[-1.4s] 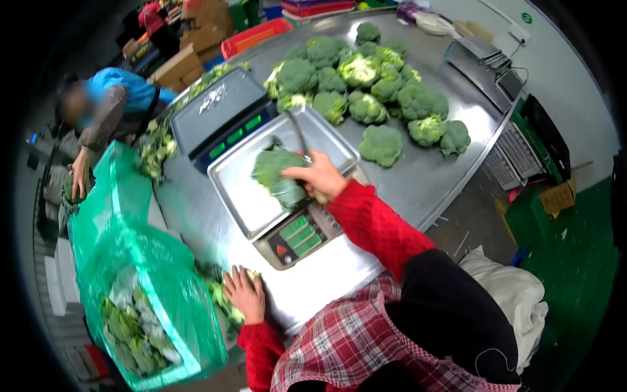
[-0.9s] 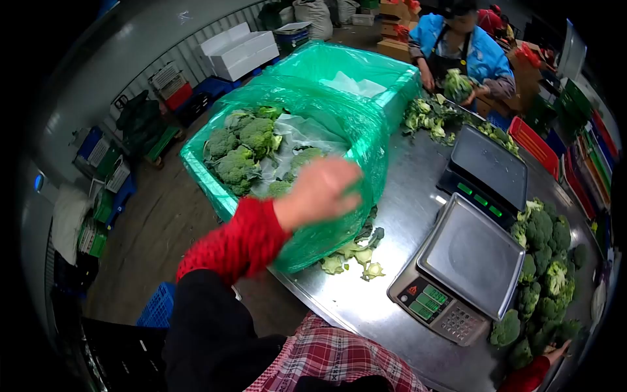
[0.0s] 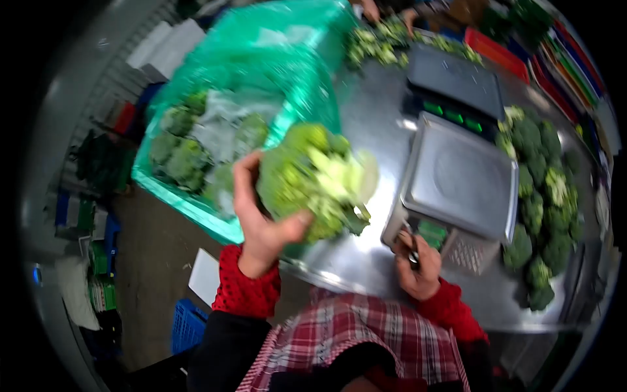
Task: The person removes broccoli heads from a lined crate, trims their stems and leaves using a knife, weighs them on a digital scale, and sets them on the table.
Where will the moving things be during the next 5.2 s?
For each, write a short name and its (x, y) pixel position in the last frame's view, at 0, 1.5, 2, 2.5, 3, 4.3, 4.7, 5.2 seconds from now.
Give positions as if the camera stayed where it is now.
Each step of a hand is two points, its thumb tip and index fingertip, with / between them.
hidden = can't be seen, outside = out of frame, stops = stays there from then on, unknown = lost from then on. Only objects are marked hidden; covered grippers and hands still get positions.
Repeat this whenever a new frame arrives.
trimming knife: (412, 250) (365, 270) (375, 269) (450, 248) (489, 231) (514, 295) (429, 270) (416, 277)
broccoli head: (309, 182) (338, 259) (338, 260) (414, 204) (526, 310) stops
pile of broccoli leaves and stem trimmings: (338, 208) (338, 208) (338, 208) (338, 208) (338, 208) (340, 205) (333, 205) (342, 185)
left hand: (306, 210)/(265, 152) (336, 265)/(323, 242) (339, 269)/(326, 242) (412, 232)/(435, 191) (362, 248)/(353, 212) (333, 232)/(335, 221) (352, 234)/(356, 224) (267, 132)/(239, 103)
right hand: (397, 254)/(401, 237) (376, 282)/(380, 277) (378, 285)/(377, 283) (433, 260)/(436, 257) (458, 250)/(488, 233) (507, 283)/(509, 280) (414, 274)/(420, 262) (404, 278)/(408, 269)

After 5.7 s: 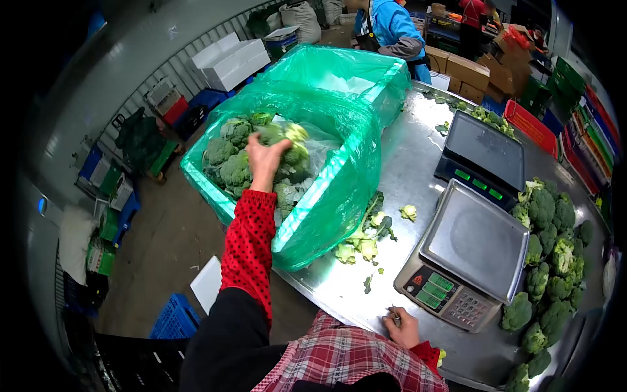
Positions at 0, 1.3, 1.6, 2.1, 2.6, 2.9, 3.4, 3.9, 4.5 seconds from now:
trimming knife: (395, 317) (373, 287) (371, 268) (375, 276) (374, 286) (391, 284) (423, 280) (446, 317) (477, 221)
broccoli head: (284, 145) (354, 270) (355, 259) (343, 250) (351, 258) (348, 249) (414, 228) (446, 231) (447, 229)
left hand: (288, 141)/(260, 134) (358, 278)/(342, 249) (360, 261)/(342, 239) (335, 255)/(337, 230) (348, 270)/(346, 246) (349, 265)/(338, 236) (411, 244)/(426, 221) (396, 248)/(402, 222) (391, 266)/(393, 246)
right hand: (384, 319)/(390, 311) (378, 297)/(380, 292) (377, 280)/(377, 277) (369, 291)/(372, 291) (364, 289)/(373, 283) (349, 274)/(360, 268) (408, 286)/(406, 284) (431, 314)/(432, 311) (453, 231)/(468, 225)

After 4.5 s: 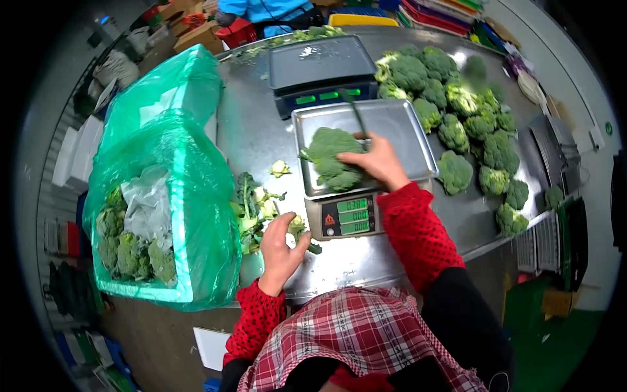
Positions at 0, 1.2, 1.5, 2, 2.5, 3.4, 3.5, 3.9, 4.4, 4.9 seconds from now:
trimming knife: (362, 127) (501, 214) (474, 216) (407, 220) (314, 222) (315, 265) (316, 265) (324, 255) (364, 236) (420, 203)
broccoli head: (335, 158) (502, 187) (495, 183) hidden hidden hidden hidden hidden hidden hidden
broccoli head: (163, 261) (163, 261) (163, 261) (164, 259) (154, 260) (300, 275) (301, 274) (303, 272) (326, 165) (337, 162)
left hand: (306, 235)/(293, 216) (370, 269)/(372, 249) (288, 261)/(283, 237) (167, 248)/(150, 242) (145, 278)/(126, 265) (295, 269)/(278, 269) (295, 268)/(279, 268) (300, 271)/(281, 265) (326, 191)/(325, 149) (312, 260)/(311, 254)
right hand: (342, 155)/(356, 137) (516, 202)/(501, 198) (509, 185)/(499, 182) (445, 177)/(447, 170) (307, 247)/(305, 233) (333, 272)/(323, 258) (335, 271)/(326, 259) (333, 266)/(331, 255) (358, 253)/(362, 245) (403, 221)/(410, 209)

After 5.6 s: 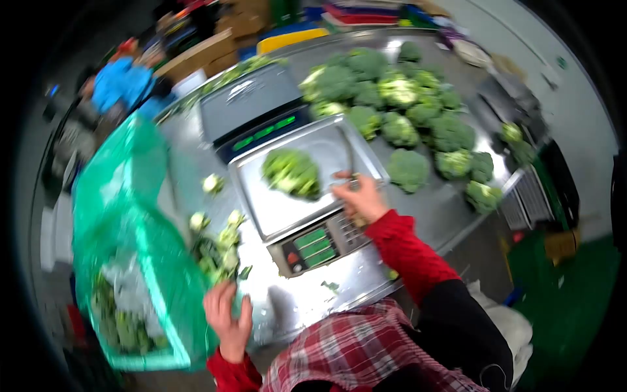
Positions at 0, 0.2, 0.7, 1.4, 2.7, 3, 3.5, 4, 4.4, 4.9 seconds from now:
trimming knife: (351, 171) (318, 147) (350, 143) (387, 141) (304, 302) (300, 293) (304, 277) (309, 255) (379, 229) (401, 229)
broccoli head: (292, 172) (295, 160) (374, 127) hidden hidden hidden hidden hidden hidden hidden
broccoli head: (130, 331) (130, 331) (130, 328) (130, 323) (271, 305) (272, 301) (253, 309) (231, 269) (284, 210) (280, 211)
pile of broccoli leaves and stem trimmings: (219, 253) (219, 253) (219, 253) (219, 253) (219, 253) (219, 253) (219, 253) (219, 253) (219, 253) (226, 265)
left hand: (246, 298)/(235, 288) (266, 222)/(238, 199) (326, 234)/(308, 194) (130, 312)/(114, 323) (268, 306)/(246, 310) (281, 303)/(246, 303) (258, 323)/(226, 306) (246, 285)/(209, 257) (295, 263)/(265, 239) (266, 293)/(247, 287)
right hand: (332, 189)/(337, 177) (300, 180)/(326, 149) (398, 137)/(390, 140) (369, 143)/(367, 146) (308, 307)/(305, 299) (308, 299)/(304, 289) (273, 308)/(273, 302) (304, 268)/(301, 255) (360, 253)/(362, 239) (291, 221)/(298, 171)

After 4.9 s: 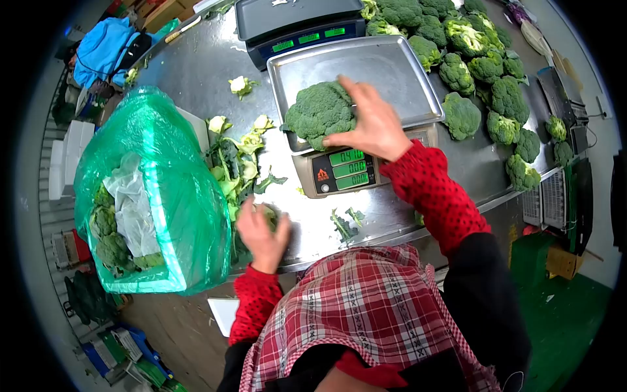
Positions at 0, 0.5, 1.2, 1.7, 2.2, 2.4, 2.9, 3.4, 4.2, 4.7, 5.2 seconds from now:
trimming knife: (449, 168) (472, 176) (445, 164) (386, 148) (335, 176) (328, 166) (328, 223) (321, 207) (387, 194) (354, 54) (401, 68)
broccoli head: (321, 115) (465, 129) hidden hidden hidden hidden hidden hidden hidden hidden hidden
broccoli head: (112, 251) (112, 251) (112, 251) (108, 240) (93, 218) (185, 208) (294, 225) (297, 217) (326, 92) (326, 92) (378, 83)
pile of broccoli leaves and stem trimmings: (241, 176) (242, 165) (242, 165) (242, 165) (242, 165) (242, 165) (242, 165) (242, 165) (242, 165) (253, 162) (259, 172)
left hand: (284, 213)/(262, 204) (323, 232)/(324, 221) (264, 237)/(254, 223) (114, 225)/(93, 235) (95, 221)/(78, 239) (196, 226)/(146, 211) (307, 237)/(264, 219) (308, 227)/(268, 211) (307, 110)/(264, 84) (276, 200)/(262, 180) (278, 207)/(268, 184)
right hand: (332, 129)/(351, 72) (492, 143)/(468, 133) (434, 176)/(437, 164) (377, 163)/(376, 149) (332, 193)/(328, 175) (323, 188)/(318, 167) (338, 231)/(339, 222) (330, 216)/(329, 209) (379, 209)/(383, 200) (336, 100)/(361, 53) (378, 79)/(376, 81)

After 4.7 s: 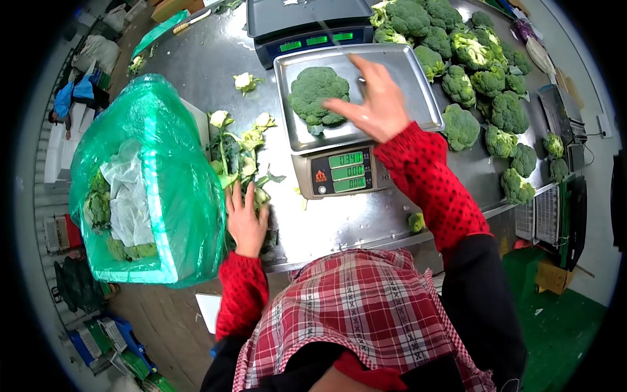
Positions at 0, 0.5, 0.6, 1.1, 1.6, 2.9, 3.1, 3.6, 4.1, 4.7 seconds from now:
trimming knife: (345, 57) (395, 73) (437, 129) (431, 100) (423, 74) (330, 226) (330, 224) (335, 223) (360, 215) (422, 223)
broccoli head: (319, 96) (370, 87) (419, 104) hidden hidden hidden hidden hidden hidden hidden
broccoli head: (97, 209) (97, 209) (97, 207) (97, 200) (99, 199) (296, 226) (297, 224) (294, 232) (265, 191) (338, 119)
left hand: (264, 205)/(250, 185) (262, 215)/(252, 192) (199, 201)/(185, 181) (96, 186)/(85, 199) (97, 192)/(80, 212) (291, 230)/(281, 230) (295, 227)/(281, 227) (278, 240)/(258, 238) (275, 211)/(219, 176) (344, 228)/(324, 197)
right hand: (325, 105)/(352, 56) (370, 83)/(368, 85) (440, 103)/(421, 103) (507, 93)/(499, 96) (408, 73)/(411, 69) (338, 237)/(338, 226) (340, 234)/(343, 226) (345, 233)/(343, 225) (366, 227)/(371, 220) (421, 232)/(421, 220)

